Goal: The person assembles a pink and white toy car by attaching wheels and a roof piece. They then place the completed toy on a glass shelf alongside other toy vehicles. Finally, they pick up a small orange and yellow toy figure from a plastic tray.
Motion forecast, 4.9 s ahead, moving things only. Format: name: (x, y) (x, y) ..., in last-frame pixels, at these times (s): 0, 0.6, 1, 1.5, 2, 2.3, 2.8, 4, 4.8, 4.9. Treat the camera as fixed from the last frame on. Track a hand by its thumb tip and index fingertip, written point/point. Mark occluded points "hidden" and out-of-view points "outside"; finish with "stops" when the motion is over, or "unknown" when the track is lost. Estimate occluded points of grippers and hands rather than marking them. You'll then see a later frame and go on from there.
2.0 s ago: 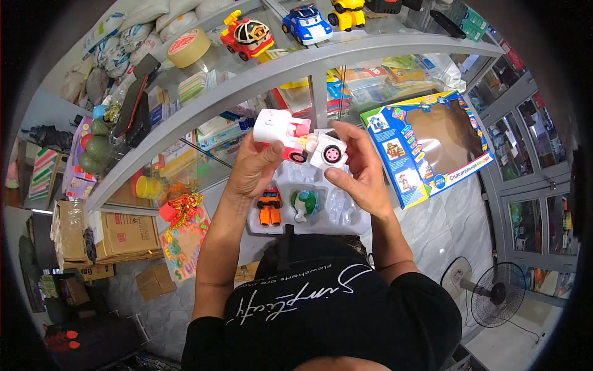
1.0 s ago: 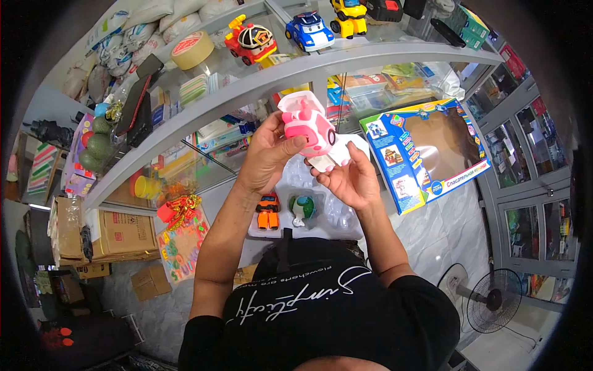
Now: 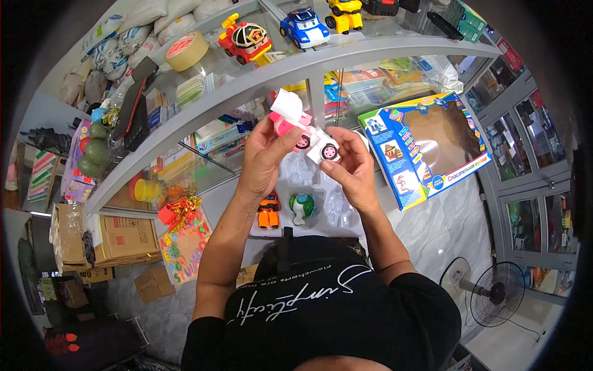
pink and white toy car: (304, 129) (307, 127) (302, 124) (312, 127) (315, 135) (316, 136) (320, 136) (310, 128) (318, 131) (316, 132)
left hand: (296, 130)/(292, 109) (302, 130)/(298, 108) (296, 127)/(291, 104) (307, 132)/(299, 103) (312, 145)/(306, 115) (314, 147)/(309, 117) (317, 145)/(313, 118) (296, 117)/(304, 119) (313, 137)/(309, 108) (310, 138)/(306, 108)
right hand: (322, 164)/(330, 129) (324, 165)/(329, 130) (324, 161)/(326, 129) (331, 160)/(332, 131) (336, 165)/(329, 140) (337, 166)/(329, 143) (340, 161)/(332, 137) (331, 153)/(336, 126) (350, 140)/(332, 141) (350, 138)/(329, 146)

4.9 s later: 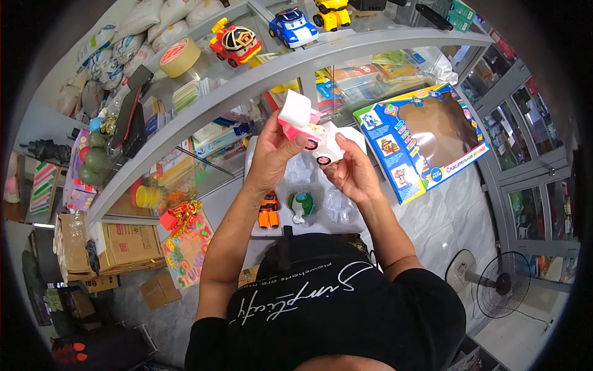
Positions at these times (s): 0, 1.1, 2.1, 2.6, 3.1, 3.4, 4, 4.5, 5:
pink and white toy car: (309, 130) (306, 117) (188, 82) (187, 86) (190, 79) (196, 91) (202, 95) (198, 68) (206, 71)
left hand: (303, 136)/(298, 107) (301, 131)/(295, 97) (200, 94)/(177, 84) (190, 96)/(162, 92) (205, 89)/(171, 79) (190, 104)/(183, 80) (203, 112)/(193, 84) (220, 78)/(181, 72) (209, 86)/(184, 63)
right hand: (343, 134)/(323, 143) (330, 133)/(322, 119) (230, 77)/(225, 58) (239, 74)/(237, 63) (240, 75)/(238, 64) (233, 83)/(234, 64) (229, 96)/(226, 76) (236, 82)/(238, 66) (223, 76)/(224, 57)

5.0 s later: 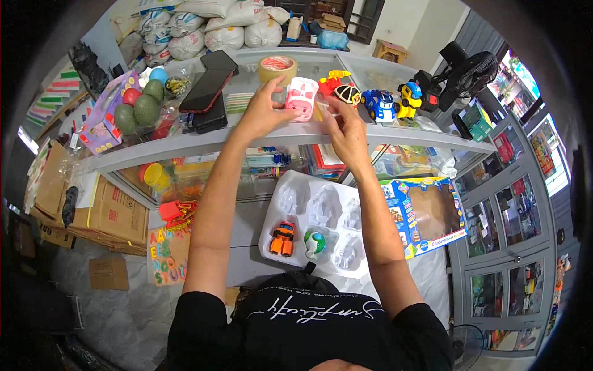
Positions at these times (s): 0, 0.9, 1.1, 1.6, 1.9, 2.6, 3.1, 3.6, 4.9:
left hand: (300, 113)/(282, 78) (307, 109)/(291, 91) (292, 79)/(291, 68) (307, 92)/(312, 74) (305, 96)/(315, 76) (307, 95)/(313, 84) (313, 93)/(315, 82) (315, 98)/(312, 82) (307, 115)/(315, 74)
right hand: (324, 114)/(329, 99) (315, 99)/(325, 83) (300, 111)/(320, 89) (305, 113)/(320, 91) (304, 112)/(320, 89) (307, 112)/(318, 91) (314, 109)/(321, 90) (321, 107)/(323, 89) (321, 116)/(329, 88)

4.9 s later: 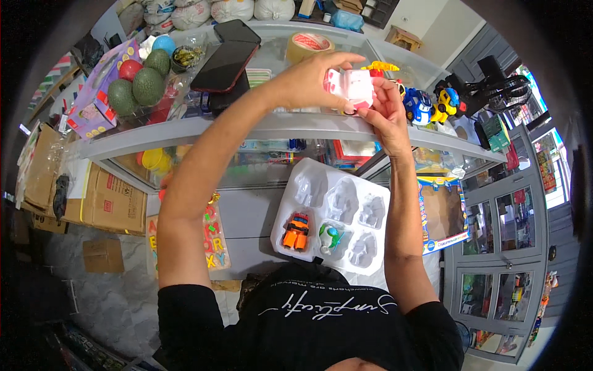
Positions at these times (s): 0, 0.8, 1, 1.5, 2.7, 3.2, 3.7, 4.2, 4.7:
pink and white toy car: (350, 89) (339, 97) (338, 98) (338, 98) (340, 97) (354, 95) (366, 149) (371, 160) (382, 164)
left hand: (348, 109)/(360, 63) (339, 106)/(340, 75) (338, 105)/(340, 76) (341, 105)/(342, 77) (343, 109)/(345, 75) (357, 120)/(342, 64) (352, 171)/(359, 118) (358, 189)/(361, 126) (377, 196)/(375, 133)
right hand: (360, 112)/(372, 80) (349, 113)/(357, 83) (348, 113)/(355, 85) (347, 116)/(354, 86) (352, 113)/(358, 85) (373, 114)/(375, 89) (366, 175)/(380, 126) (373, 188)/(390, 140) (380, 186)/(397, 142)

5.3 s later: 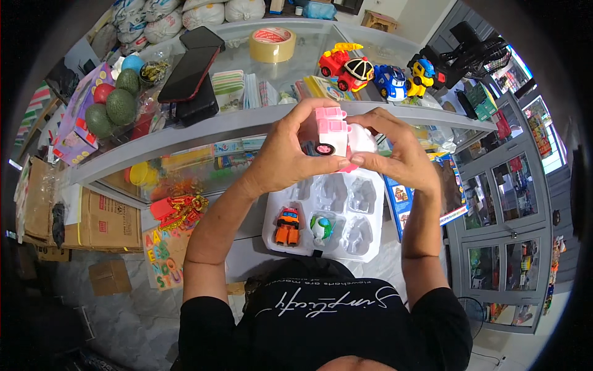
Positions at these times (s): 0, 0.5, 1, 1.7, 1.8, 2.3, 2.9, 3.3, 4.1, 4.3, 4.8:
pink and white toy car: (341, 139) (338, 135) (327, 131) (331, 134) (331, 133) (326, 129) (319, 106) (321, 110) (310, 78) (305, 82) (301, 86)
left hand: (342, 164)/(336, 107) (342, 150)/(330, 106) (326, 137)/(314, 104) (332, 138)/(324, 107) (333, 137)/(324, 108) (331, 141)/(320, 103) (325, 129)/(316, 82) (325, 129)/(315, 87) (287, 73)/(277, 43) (279, 58)/(283, 41) (292, 77)/(294, 63)
right hand: (356, 159)/(355, 123) (347, 141)/(347, 118) (341, 131)/(340, 117) (339, 131)/(336, 124) (339, 126)/(336, 119) (343, 121)/(338, 107) (320, 116)/(330, 87) (321, 120)/(328, 89) (308, 98)/(322, 72) (303, 98)/(320, 74) (308, 105)/(320, 73)

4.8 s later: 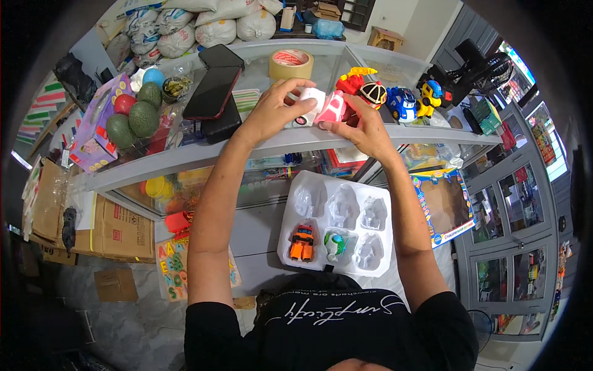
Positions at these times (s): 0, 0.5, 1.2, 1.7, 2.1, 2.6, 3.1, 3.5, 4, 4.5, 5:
orange and yellow toy figure: (302, 242) (302, 242) (302, 242) (302, 242) (304, 241) (312, 238) (360, 235) (375, 217) (400, 201) (423, 210) (415, 206)
left hand: (312, 100)/(313, 86) (306, 95)/(307, 83) (290, 121)/(292, 113) (293, 237)/(293, 230) (300, 241)/(304, 230) (304, 237)/(307, 224) (348, 245)/(348, 226) (373, 218)/(367, 195) (395, 198)/(391, 180) (419, 214)/(415, 180) (406, 187)/(403, 178)
right hand: (327, 127)/(337, 96) (326, 121)/(342, 92) (353, 189)/(361, 179) (370, 255)/(372, 251) (355, 254)/(356, 249) (343, 262)/(342, 252) (362, 246)/(358, 229) (369, 239)/(381, 213) (404, 222)/(409, 200) (415, 238)/(432, 209) (426, 221)/(416, 208)

